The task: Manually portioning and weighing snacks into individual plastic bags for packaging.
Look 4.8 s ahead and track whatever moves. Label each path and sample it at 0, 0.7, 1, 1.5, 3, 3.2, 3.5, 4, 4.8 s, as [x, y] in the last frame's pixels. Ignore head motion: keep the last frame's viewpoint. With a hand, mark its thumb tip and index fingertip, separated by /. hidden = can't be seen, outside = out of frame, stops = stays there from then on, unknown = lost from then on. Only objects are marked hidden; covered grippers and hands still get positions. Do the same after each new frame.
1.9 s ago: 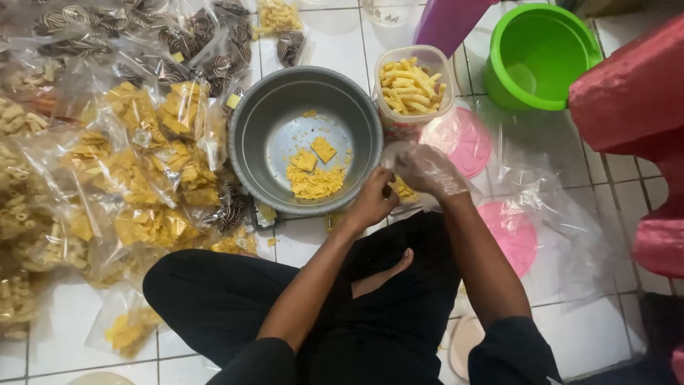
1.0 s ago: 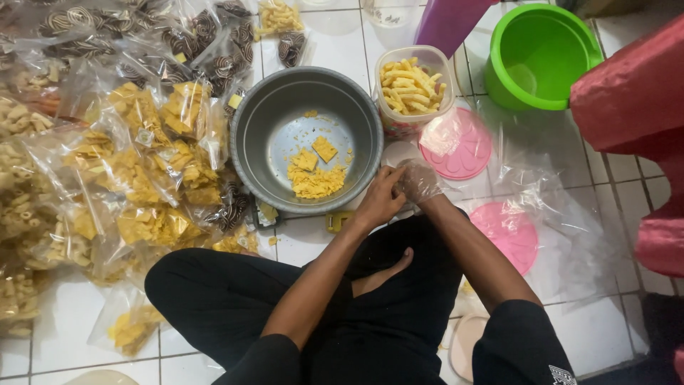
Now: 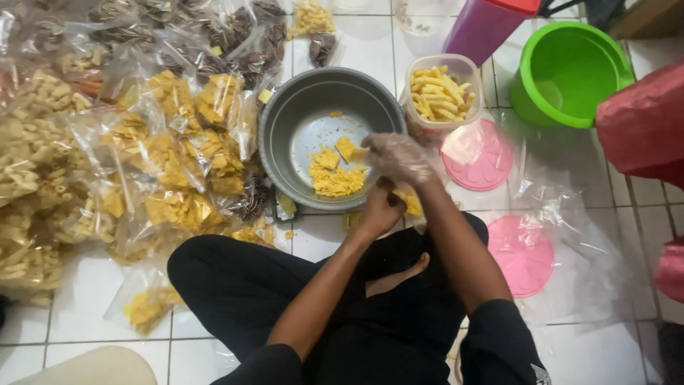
clear bag of yellow chips: [410, 201] [415, 206] [389, 213] [329, 253] [320, 260] [320, 258] [318, 260] stops
yellow chip piece: [359, 155] [345, 163] stops
left hand: [403, 205]/[400, 187] [400, 199]/[415, 171] [352, 198]/[352, 169] [336, 260]/[316, 228] [306, 255]/[314, 249] [306, 256]/[315, 247] [302, 257]/[312, 246] [302, 258]/[312, 244] [296, 253]/[304, 239]
right hand: [371, 158]/[365, 147] [422, 196]/[417, 173] [420, 199]/[411, 178] [335, 229]/[325, 212] [300, 205]/[292, 195] [295, 200]/[288, 192] [283, 207]/[283, 200] [287, 213]/[284, 201] [290, 208]/[279, 198]

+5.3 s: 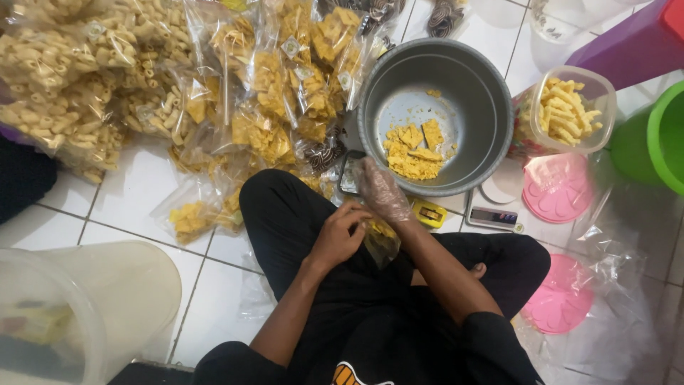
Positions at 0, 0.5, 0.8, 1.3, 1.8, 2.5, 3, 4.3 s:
clear bag of yellow chips: [381, 237] [379, 228] [379, 228] [379, 227] [381, 228] [379, 229] [398, 228] [534, 197]
left hand: [364, 226]/[372, 218] [350, 167]/[352, 167] [355, 165]/[356, 170] [353, 168]/[355, 159] [354, 168]/[355, 160] [360, 243]/[366, 218] [391, 214]/[388, 212] [514, 188]/[510, 185]
right hand: [354, 174]/[356, 168] [371, 164]/[369, 164] [365, 163]/[364, 162] [373, 160]/[370, 164] [369, 161]/[369, 158] [397, 208]/[393, 206] [406, 244]/[410, 235] [585, 206]/[591, 216]

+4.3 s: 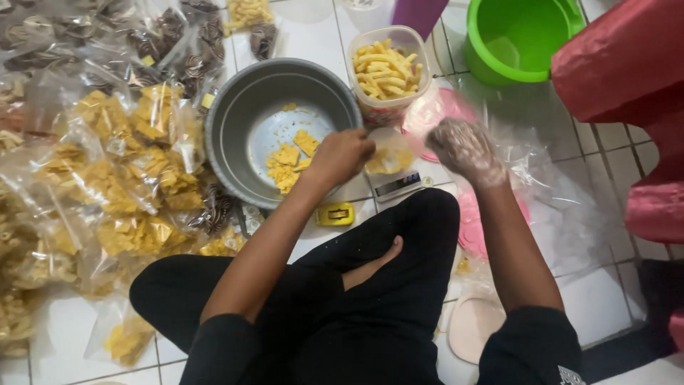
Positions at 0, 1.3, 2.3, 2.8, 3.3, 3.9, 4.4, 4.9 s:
clear bag of yellow chips: [389, 154] [389, 141] [294, 238] [287, 250] [296, 250] [302, 250] [298, 251] [305, 250]
small white paper label: hidden [387, 144] [292, 247] hidden hidden hidden hidden hidden
left hand: [368, 156]/[365, 155] [374, 133]/[372, 133] [270, 234]/[268, 226] [260, 248]/[270, 243] [287, 255]/[284, 259] [283, 242]/[277, 260] [290, 243]/[282, 252] [289, 256]/[285, 258]
right hand: [431, 138]/[441, 143] [415, 124]/[422, 122] [317, 220]/[322, 213] [309, 260]/[301, 237] [312, 243]/[319, 244] [319, 235]/[333, 245] [305, 262]/[302, 253] [317, 251]/[320, 249]

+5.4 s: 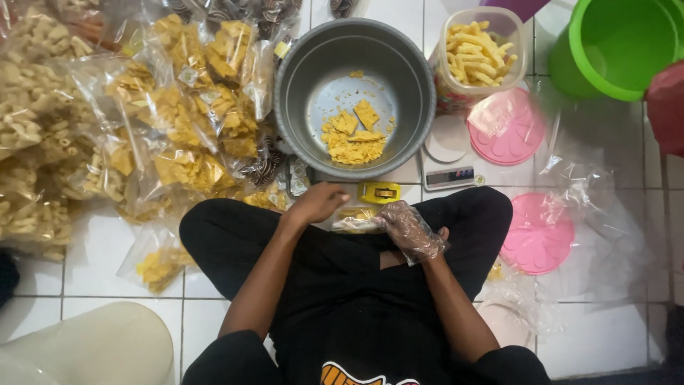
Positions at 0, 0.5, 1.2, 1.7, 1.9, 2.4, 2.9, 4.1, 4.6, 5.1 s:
left hand: [347, 197]/[344, 198] [374, 197]/[369, 195] [372, 196]/[368, 196] [372, 196]/[369, 193] [365, 194]/[362, 190] [349, 183]/[352, 179] [359, 188]/[351, 183] [351, 192]/[347, 180] [357, 217]/[355, 209] [355, 221]/[351, 218]

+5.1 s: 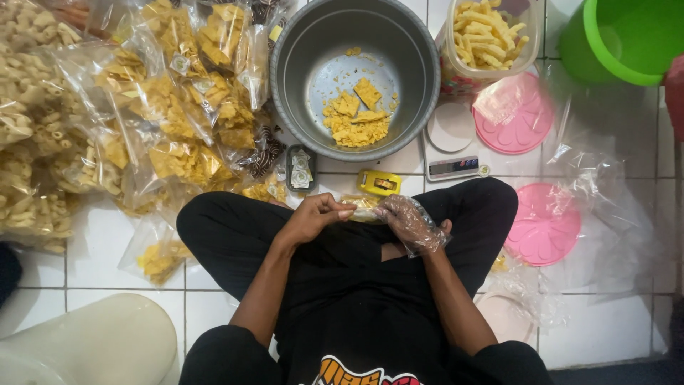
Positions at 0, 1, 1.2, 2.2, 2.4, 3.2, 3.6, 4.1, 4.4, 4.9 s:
clear bag of yellow chips: [362, 209] [369, 207] [368, 206] [367, 204] [367, 204] [361, 205] [295, 172] [163, 37] [165, 29] [151, 26]
left hand: [350, 214]/[346, 211] [362, 213]/[362, 203] [361, 214]/[362, 199] [358, 214]/[359, 204] [358, 215]/[361, 201] [355, 208]/[352, 205] [269, 170]/[276, 165] [182, 58]/[190, 61] [184, 67]/[172, 55] [205, 74]/[175, 47]
right hand: [376, 210]/[379, 215] [377, 209]/[380, 213] [377, 208]/[380, 212] [378, 208]/[381, 211] [378, 207]/[379, 211] [373, 206]/[376, 207] [383, 195]/[381, 196] [376, 202]/[377, 202] [378, 202]/[379, 203] [388, 201]/[385, 195]

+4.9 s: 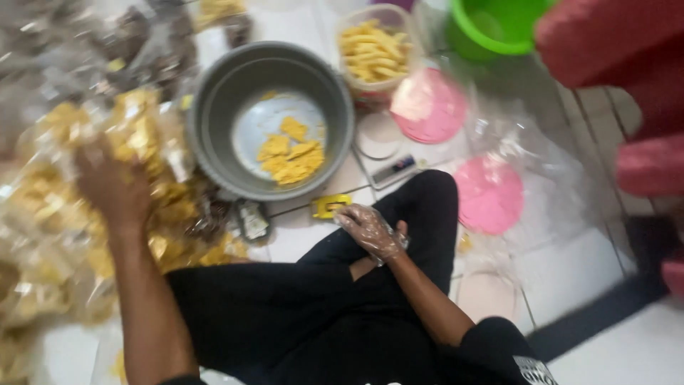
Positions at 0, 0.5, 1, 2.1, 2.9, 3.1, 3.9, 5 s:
empty clear plastic bag: hidden hidden [505, 175] [411, 214] [268, 192] [256, 192] [245, 214] [230, 207]
left hand: [135, 156]/[102, 139] [332, 256]/[328, 262] [397, 240]/[398, 235] [354, 207]/[363, 209] [253, 202]/[262, 199] [213, 214]/[228, 215] [245, 218]/[247, 219] [229, 222]/[226, 207]
right hand: [341, 219]/[340, 214] [480, 183]/[485, 173] [479, 187]/[480, 191] [439, 163]/[436, 174] [280, 189]/[287, 165] [281, 181]/[283, 168] [257, 235]/[266, 224] [266, 212]/[263, 211]

